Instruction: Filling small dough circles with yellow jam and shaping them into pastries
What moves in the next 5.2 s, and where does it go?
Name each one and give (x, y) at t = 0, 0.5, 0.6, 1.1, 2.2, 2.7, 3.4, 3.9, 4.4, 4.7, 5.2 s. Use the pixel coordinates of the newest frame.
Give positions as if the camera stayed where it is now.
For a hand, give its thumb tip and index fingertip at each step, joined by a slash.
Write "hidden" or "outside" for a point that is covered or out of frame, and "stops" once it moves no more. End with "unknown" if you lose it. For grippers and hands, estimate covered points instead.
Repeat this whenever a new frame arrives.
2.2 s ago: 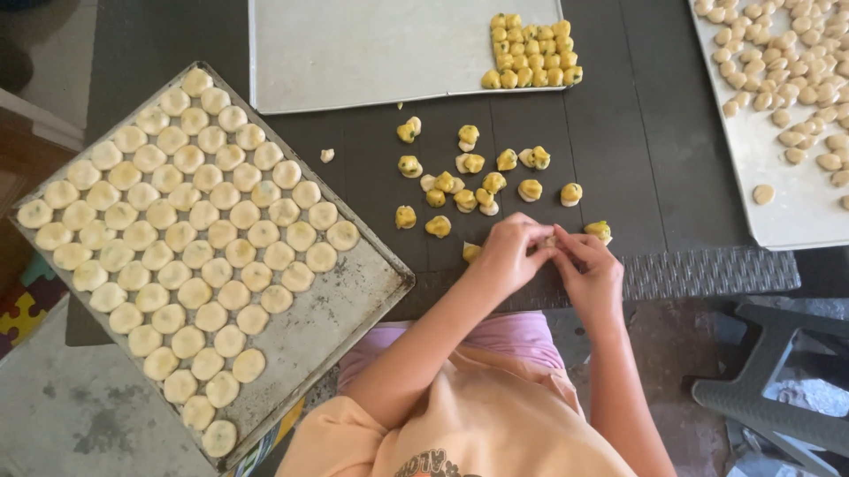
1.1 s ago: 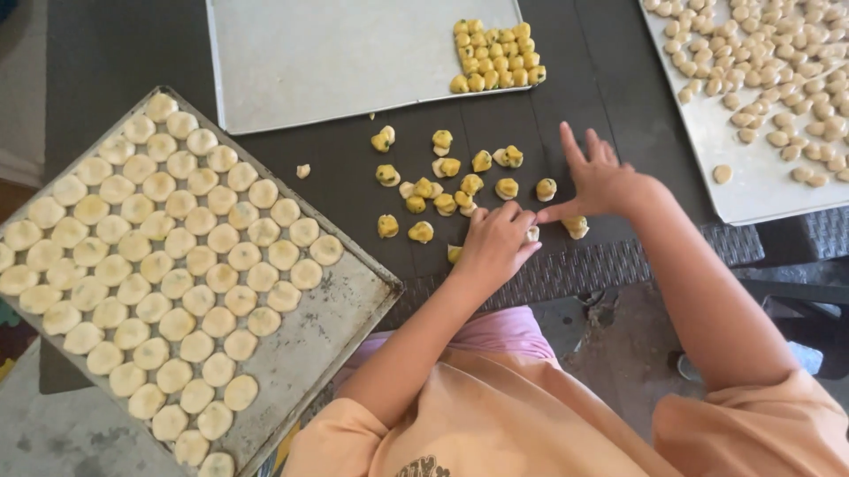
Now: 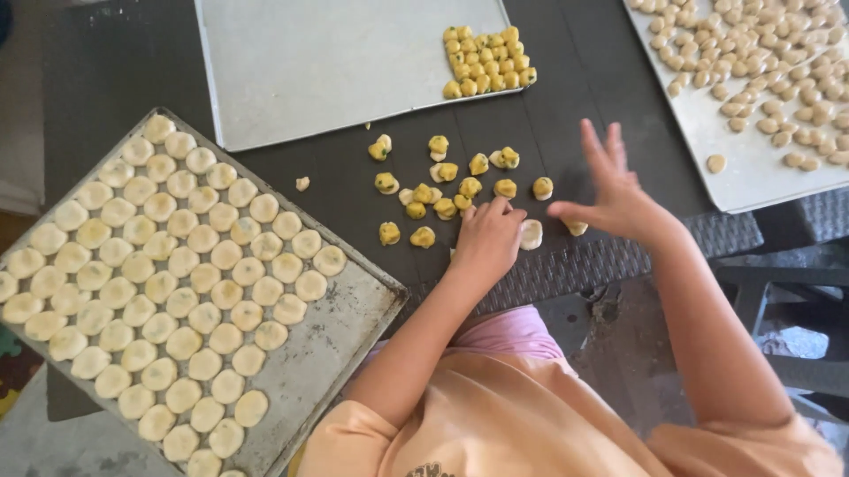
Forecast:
small filled dough pastry: (531, 235) (474, 212) (453, 205) (342, 168) stops
small filled dough pastry: (576, 225) (574, 231) (575, 238) (587, 247) (588, 238) (579, 228) (579, 222) (579, 226) (580, 233) stops
left hand: (519, 233)/(522, 220) (471, 232)/(472, 218) (444, 218)/(438, 198) (587, 242)/(587, 232) (587, 232)/(586, 226) (579, 225)/(580, 219) (574, 228)/(578, 206) (576, 233)/(581, 209) (584, 231)/(587, 214) (578, 231)/(588, 221) (590, 243)/(588, 217)
right hand: (549, 217)/(580, 126) (583, 234)/(586, 227) (584, 246)/(587, 232) (598, 242)/(596, 222) (585, 234)/(584, 222) (591, 235)/(592, 221) (592, 233)/(597, 220) (585, 242)/(592, 211) (586, 229)/(588, 223) (593, 225)/(594, 214) (579, 233)/(607, 247)

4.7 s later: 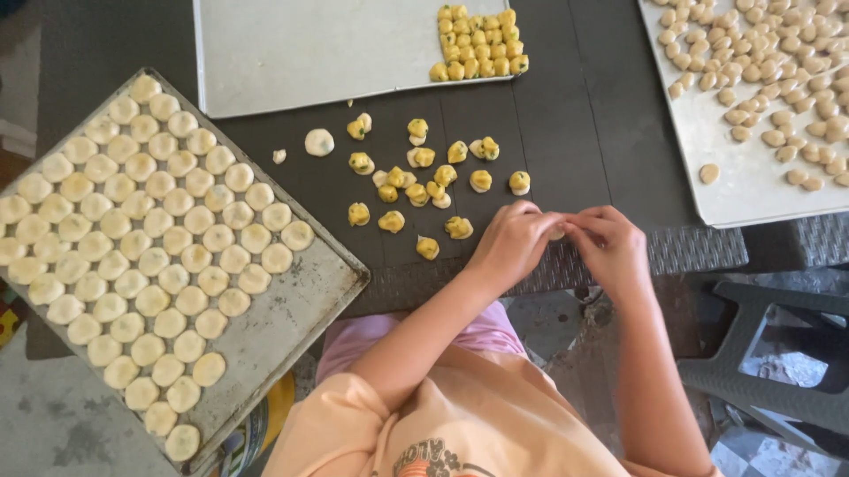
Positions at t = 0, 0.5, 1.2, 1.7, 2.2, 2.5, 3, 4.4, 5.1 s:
small filled dough pastry: (557, 231) (555, 235) (553, 243) (379, 148) stops
small filled dough pastry: (519, 183) (519, 183) (523, 187) (529, 212) (552, 224) (543, 235) (547, 217) hidden (544, 202)
left hand: (549, 233)/(559, 224) (563, 246)/(565, 220) (542, 244)/(545, 226) (514, 214)/(519, 197) (553, 229)/(550, 210) (543, 240)/(546, 224) (542, 211)/(542, 203) (545, 206)/(554, 198) (541, 202)/(550, 186)
right hand: (566, 227)/(568, 217) (553, 235)/(580, 252) (539, 178)/(536, 177) (534, 219)/(533, 180) (566, 224)/(555, 214) (544, 230)/(545, 224) (556, 224)/(557, 219) (554, 205)/(557, 200) (551, 212)/(549, 205)

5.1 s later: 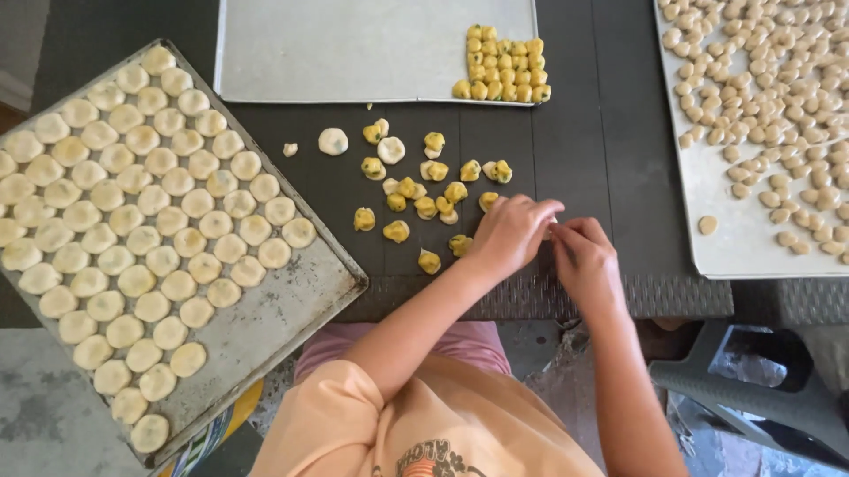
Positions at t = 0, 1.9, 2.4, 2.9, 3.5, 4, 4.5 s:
left hand: (548, 226)/(558, 212) (388, 222)/(394, 196) (375, 221)/(379, 193) (406, 231)/(419, 205) (402, 258)/(411, 232) (408, 300)/(413, 283) (442, 267)/(440, 255)

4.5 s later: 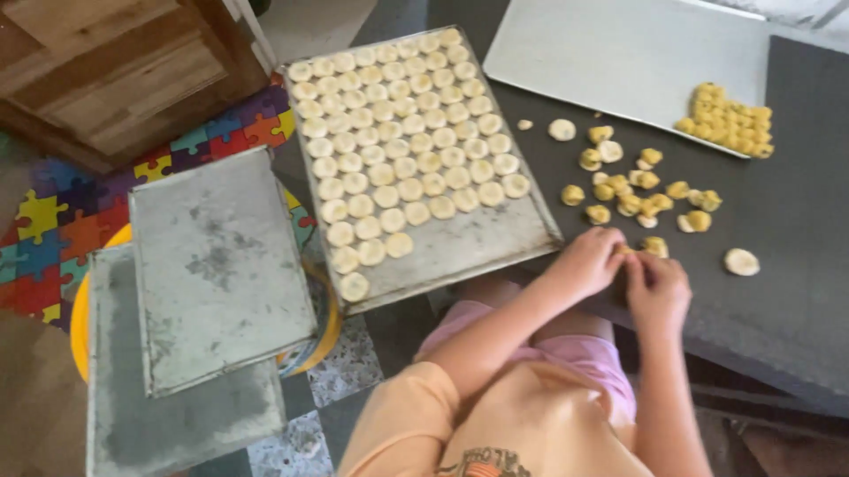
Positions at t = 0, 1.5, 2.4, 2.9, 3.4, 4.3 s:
small filled dough pastry: (654, 248) (685, 282) (688, 268) (696, 268) (687, 268) (686, 273)
left hand: (619, 258)/(621, 246) (692, 277)/(688, 269) (680, 269)/(689, 263) (692, 269)/(703, 263) (687, 277)/(705, 248) (692, 276)/(694, 264)
right hand: (629, 258)/(633, 258) (690, 275)/(691, 278) (692, 278)/(698, 267) (702, 269)/(705, 257) (711, 265)/(712, 266) (741, 277)/(734, 297)

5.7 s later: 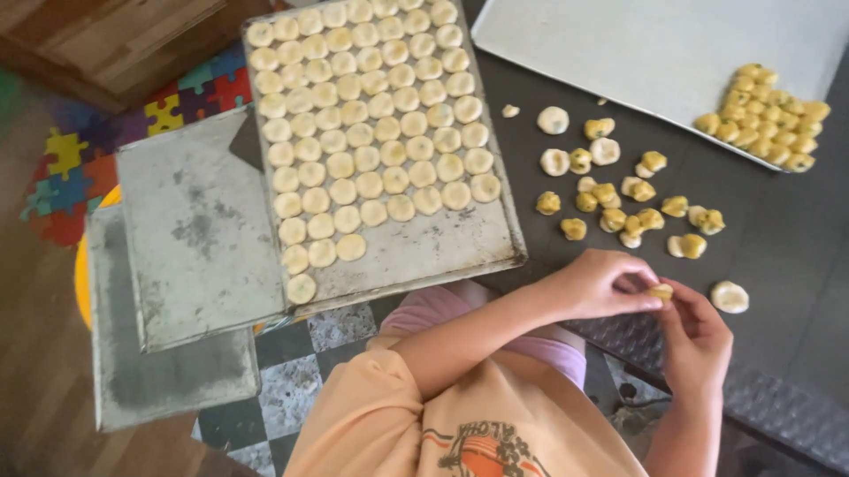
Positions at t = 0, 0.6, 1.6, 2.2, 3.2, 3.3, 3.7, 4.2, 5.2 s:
small filled dough pastry: (659, 291) (655, 300) (663, 292) (666, 288) (666, 293) (665, 288) (625, 219) (550, 177) (550, 177)
small filled dough pastry: (573, 229) (573, 229) (573, 229) (573, 229) (573, 229) (573, 229) (574, 237) (576, 248) (645, 300)
left hand: (654, 305)/(656, 287) (653, 308)/(661, 291) (656, 287)/(679, 277) (667, 296)/(670, 281) (667, 282)/(673, 270) (662, 284)/(668, 274) (627, 238)/(638, 224) (568, 254)/(584, 228) (646, 306)/(658, 289)
right hand: (660, 299)/(663, 283) (661, 302)/(666, 296) (668, 307)/(680, 293) (670, 295)/(673, 289) (666, 294)/(680, 320) (690, 304)/(691, 326) (633, 271)/(628, 276) (581, 252)/(589, 242) (658, 303)/(661, 299)

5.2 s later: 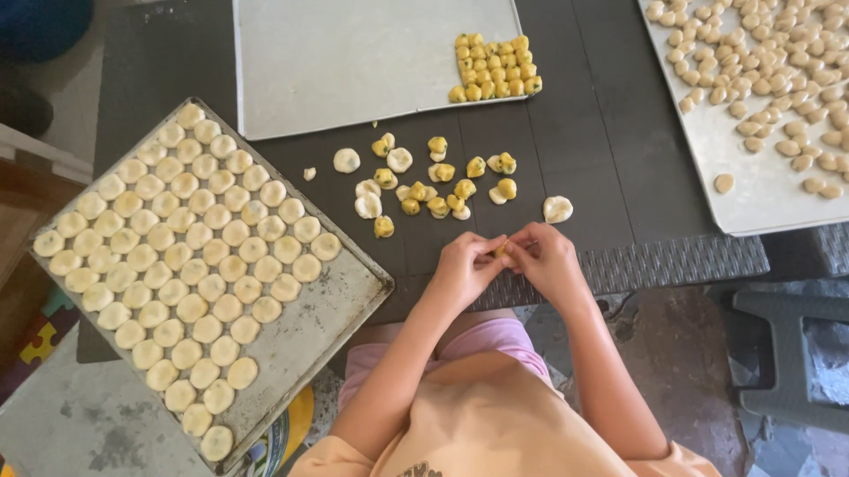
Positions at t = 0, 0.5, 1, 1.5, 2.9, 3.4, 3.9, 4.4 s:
small filled dough pastry: (504, 252) (499, 246) (498, 248) (501, 251) (508, 252) (469, 242) (373, 217) (373, 217)
small filled dough pastry: (504, 191) (504, 191) (504, 191) (504, 191) (504, 191) (504, 191) (497, 215) (511, 239)
left hand: (503, 258)/(503, 238) (497, 247)/(489, 232) (489, 248)/(490, 233) (495, 252)/(503, 231) (498, 243)/(497, 229) (469, 247)/(468, 236) (475, 234)/(470, 213) (511, 248)/(506, 226)
right hand: (508, 250)/(509, 245) (512, 251)/(508, 243) (507, 259)/(506, 248) (507, 249)/(505, 243) (506, 253)/(533, 267) (529, 186)/(534, 196) (493, 227)/(503, 203) (512, 249)/(514, 230)

